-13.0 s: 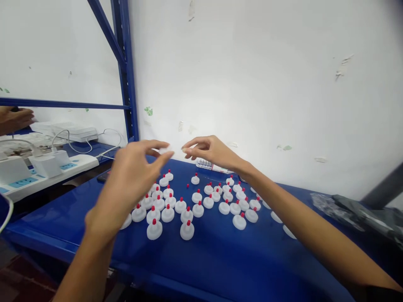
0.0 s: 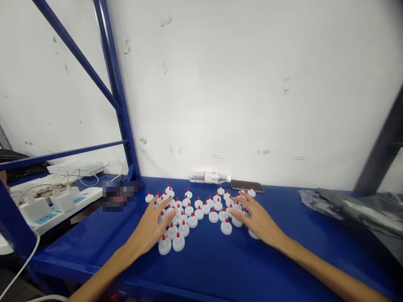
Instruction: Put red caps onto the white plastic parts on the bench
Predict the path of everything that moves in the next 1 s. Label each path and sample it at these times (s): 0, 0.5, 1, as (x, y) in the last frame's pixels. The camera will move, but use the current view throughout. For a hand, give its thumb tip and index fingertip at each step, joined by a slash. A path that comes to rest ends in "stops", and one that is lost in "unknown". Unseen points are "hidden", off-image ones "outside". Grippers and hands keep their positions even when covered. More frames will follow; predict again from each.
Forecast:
white plastic part with red cap: (184, 229) (194, 230) (194, 230)
white plastic part with red cap: (193, 221) (203, 235) (205, 234)
left hand: (172, 209)/(172, 199) (205, 199)/(201, 193) (208, 190)/(205, 185)
right hand: (231, 209)/(232, 199) (219, 213)/(219, 196) (224, 205)/(222, 204)

